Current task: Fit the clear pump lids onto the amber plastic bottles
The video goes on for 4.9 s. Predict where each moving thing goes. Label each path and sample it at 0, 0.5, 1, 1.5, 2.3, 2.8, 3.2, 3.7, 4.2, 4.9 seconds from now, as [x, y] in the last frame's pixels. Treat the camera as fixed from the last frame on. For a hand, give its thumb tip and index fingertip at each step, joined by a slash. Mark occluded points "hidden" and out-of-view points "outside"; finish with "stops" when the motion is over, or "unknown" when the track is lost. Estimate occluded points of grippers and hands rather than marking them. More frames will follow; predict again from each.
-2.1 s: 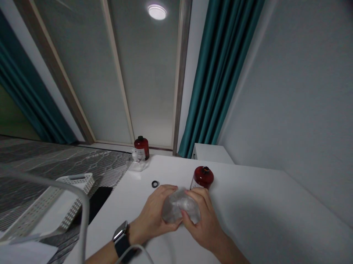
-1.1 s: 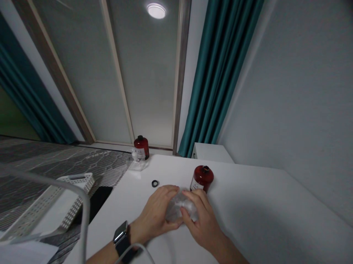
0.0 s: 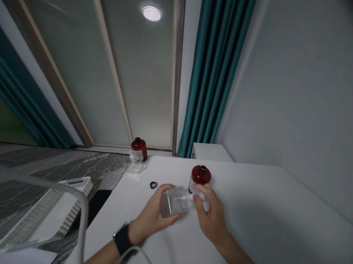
clear square plastic bottle: [174, 202] [175, 201] [164, 185] [166, 187] [172, 189] [172, 192] [174, 195] [170, 186] [171, 188] [171, 193]
clear pump lid: [197, 198] [198, 197] [212, 189] [236, 179] [220, 183] [220, 187] [221, 192] stops
amber plastic bottle: [200, 180] [200, 180] [200, 180] [200, 180] [200, 180] [200, 180] [200, 180] [200, 180] [200, 180] [199, 187]
left hand: [176, 214]/[173, 189] [178, 216]/[173, 188] [151, 176]/[162, 179] [167, 195]/[163, 177] [170, 198]/[168, 181] [170, 202]/[168, 182] [174, 207]/[169, 183] [167, 191]/[164, 174] [187, 178]/[190, 170] [193, 178]/[195, 176]
right hand: [198, 195]/[194, 187] [199, 194]/[195, 189] [214, 185]/[210, 180] [238, 176]/[234, 172] [217, 187]/[217, 180] [214, 193]/[208, 188] [192, 208]/[183, 196] [218, 185]/[216, 176] [211, 185]/[208, 173] [209, 187]/[208, 174]

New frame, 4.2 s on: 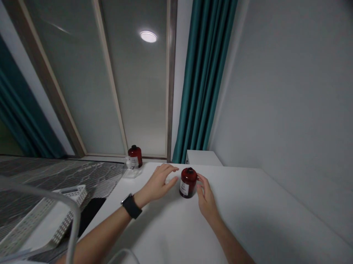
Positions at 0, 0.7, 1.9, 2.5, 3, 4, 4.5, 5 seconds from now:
clear square plastic bottle: [164, 189] [164, 192] [163, 186] [166, 190] [167, 192] [171, 197] [173, 201] [175, 202]
amber plastic bottle: [188, 183] [188, 187] [191, 192] [190, 196] [193, 199] [194, 200] [200, 205] [197, 207]
left hand: [177, 178]/[179, 172] [182, 178]/[185, 177] [166, 191]/[161, 171] [169, 197]/[165, 178] [171, 197]/[166, 181] [175, 208]/[170, 188] [177, 216]/[174, 187] [178, 217]/[176, 188]
right hand: [198, 184]/[196, 175] [196, 186]/[196, 175] [184, 194]/[201, 174] [183, 193]/[191, 178] [189, 198]/[197, 180] [187, 202]/[193, 180] [196, 216]/[193, 187] [196, 219]/[187, 191]

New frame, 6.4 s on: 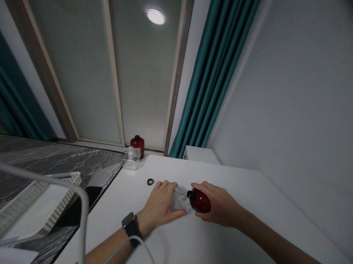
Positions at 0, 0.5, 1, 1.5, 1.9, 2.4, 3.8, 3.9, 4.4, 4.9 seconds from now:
amber plastic bottle: [200, 201] [201, 200] [200, 199] [200, 198] [200, 197] [199, 195] [198, 194] stops
left hand: [185, 213]/[179, 189] [185, 211]/[179, 188] [185, 211]/[179, 187] [184, 210]/[179, 187] [184, 209]/[179, 186] [184, 209]/[178, 186] [183, 207]/[176, 185] stops
right hand: [201, 213]/[191, 187] [202, 213]/[191, 186] [201, 212]/[190, 184] [201, 211]/[190, 185] [201, 210]/[189, 184] [200, 208]/[189, 183] [199, 207]/[188, 183] stops

